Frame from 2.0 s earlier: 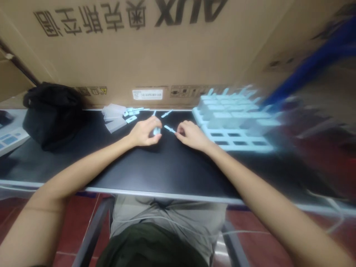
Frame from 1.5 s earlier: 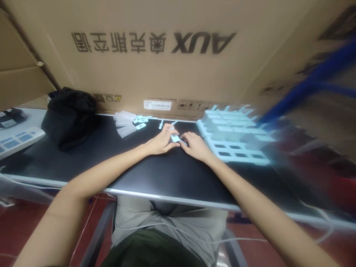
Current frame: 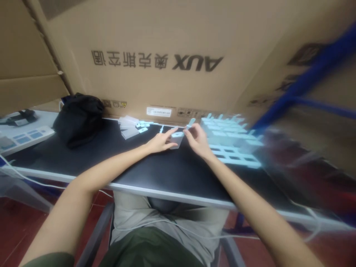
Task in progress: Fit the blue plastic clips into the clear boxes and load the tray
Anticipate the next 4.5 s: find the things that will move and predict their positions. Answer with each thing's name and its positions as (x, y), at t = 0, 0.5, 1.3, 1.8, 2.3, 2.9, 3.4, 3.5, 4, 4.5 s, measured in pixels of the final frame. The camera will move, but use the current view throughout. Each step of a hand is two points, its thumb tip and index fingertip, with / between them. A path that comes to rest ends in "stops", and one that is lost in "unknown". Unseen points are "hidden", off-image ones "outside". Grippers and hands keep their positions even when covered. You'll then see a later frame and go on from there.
clear box with blue lid: (176, 139) (183, 144) (186, 140) hidden hidden hidden hidden hidden hidden hidden
clear plastic box: (130, 133) (130, 133) (130, 133) (130, 133) (130, 133) hidden hidden hidden (158, 138) (161, 126)
blue slotted lid clip: (143, 130) (143, 130) (143, 130) (143, 130) (143, 130) (143, 130) (151, 134) (153, 136) (161, 140) (160, 141)
left hand: (176, 146)/(178, 128) (183, 150)/(185, 131) (185, 153)/(181, 145) (186, 153)/(185, 150) (184, 152)/(184, 151) (148, 125)/(140, 113) (151, 130)/(147, 121) (154, 133)/(153, 128) (159, 142)/(163, 136) (163, 116)/(165, 115)
right hand: (185, 130)/(187, 131) (189, 130)/(187, 131) (181, 139)/(186, 132) unknown

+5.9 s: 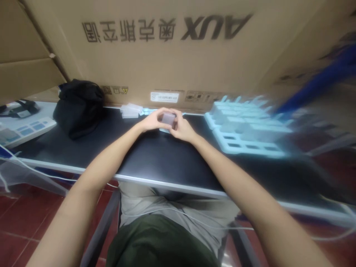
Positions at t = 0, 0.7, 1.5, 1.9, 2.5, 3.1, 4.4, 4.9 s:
clear plastic box: (168, 119) (168, 121) (189, 113) (197, 111) (189, 112) (185, 119) (255, 126) hidden
blue slotted lid clip: (165, 130) (168, 130) (181, 118) (189, 116) (180, 117) (175, 119) hidden hidden
blue plastic stick clip: (168, 116) (168, 116) (168, 116) (167, 114) (173, 118) (177, 119) hidden hidden
left hand: (169, 129)/(172, 113) (165, 132)/(170, 124) (159, 123)/(163, 121) (168, 121)/(169, 123) (167, 121)/(163, 120) (173, 120)/(165, 117) (166, 126)/(168, 127) (165, 127)/(168, 126)
right hand: (166, 128)/(169, 111) (171, 130)/(165, 113) (186, 121)/(190, 104) (192, 115)/(205, 100) (180, 117)/(194, 99) (180, 118)/(186, 111) (251, 128)/(243, 124) unknown

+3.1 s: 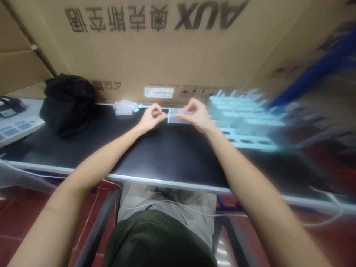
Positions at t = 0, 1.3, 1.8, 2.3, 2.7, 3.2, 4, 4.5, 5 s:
clear plastic box: (179, 116) (249, 121) hidden hidden hidden hidden hidden hidden hidden
clear plastic box: hidden hidden hidden hidden (128, 109) (132, 107) (156, 109) (175, 122) (171, 125)
blue slotted lid clip: hidden (154, 113) (153, 114) (154, 116) (155, 118) (155, 118) (155, 118) (184, 99) (174, 109)
left hand: (168, 117)/(160, 114) (161, 124)/(163, 124) (161, 124)/(163, 124) (155, 114)/(154, 114) (134, 108)/(124, 101) (136, 109)/(131, 101) (156, 110)/(154, 103) (174, 126)/(173, 117) (173, 127)/(168, 125)
right hand: (175, 115)/(181, 108) (245, 123)/(238, 120) unknown

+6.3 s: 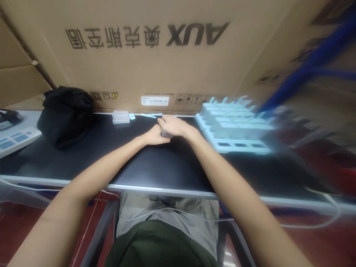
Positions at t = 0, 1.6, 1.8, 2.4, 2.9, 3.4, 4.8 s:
clear plastic box: (165, 133) (154, 114) (152, 116) (145, 115) (147, 119) (151, 121) hidden
blue slotted lid clip: hidden (154, 109) (152, 109) (147, 107) (148, 110) (148, 114) hidden
blue plastic stick clip: hidden hidden (162, 93) (153, 97) (151, 101) (154, 109) hidden
left hand: (168, 140)/(171, 137) (159, 108)/(159, 113) (153, 105)/(158, 108) (146, 102)/(155, 111) (149, 103)/(154, 114) (152, 130)/(165, 121) (157, 128)/(158, 124)
right hand: (158, 119)/(161, 127) (174, 114)/(170, 114) (164, 88)/(162, 89) (152, 101)/(152, 102) (150, 103)/(152, 103) (153, 118)/(150, 114) unknown

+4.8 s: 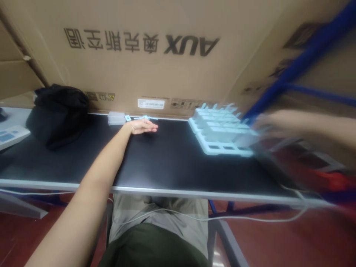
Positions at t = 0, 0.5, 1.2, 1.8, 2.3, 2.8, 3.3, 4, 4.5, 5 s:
clear plastic box: (116, 121) (116, 121) (120, 123) (125, 128) (135, 133) (165, 129) (168, 125) (162, 131) stops
blue slotted lid clip: (146, 117) (146, 117) (146, 117) (143, 121) (158, 138) (164, 136) (161, 136) (161, 139) stops
left hand: (153, 130)/(154, 127) (154, 125)/(147, 127) (118, 121)/(118, 120) (128, 122)/(125, 126) (136, 128)/(133, 130) (163, 123)/(160, 130) (162, 140)/(160, 122) (160, 142)/(159, 127) stops

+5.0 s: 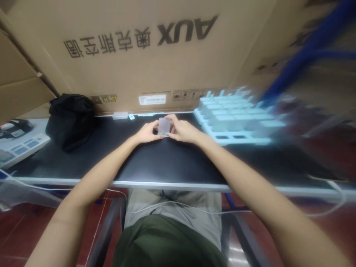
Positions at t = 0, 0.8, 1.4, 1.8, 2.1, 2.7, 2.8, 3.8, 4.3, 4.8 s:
clear plastic box: (164, 126) (164, 128) (164, 126) (169, 126) (168, 127) (168, 124) (172, 122) (176, 118) (174, 120) (176, 132)
blue slotted lid clip: (165, 136) (167, 136) hidden hidden hidden (167, 135) (169, 133) (166, 119) (164, 121) (167, 127)
blue plastic stick clip: hidden hidden hidden hidden (143, 116) (143, 121) (145, 119) (161, 119) (165, 121) (163, 123)
left hand: (164, 138)/(165, 123) (164, 138)/(165, 128) (163, 138)/(161, 133) (164, 138)/(165, 132) (158, 132)/(160, 128) (143, 124)/(142, 123) (145, 123)/(145, 121) (156, 120)/(151, 120) (159, 122)/(150, 120) (163, 118)/(157, 118)
right hand: (168, 135)/(164, 120) (161, 137)/(160, 118) (159, 130)/(161, 121) (163, 130)/(166, 120) (162, 133)/(166, 121) (162, 130)/(166, 117) (164, 127)/(170, 117) (176, 115)/(179, 112) (172, 120)/(176, 115) (168, 129)/(174, 120)

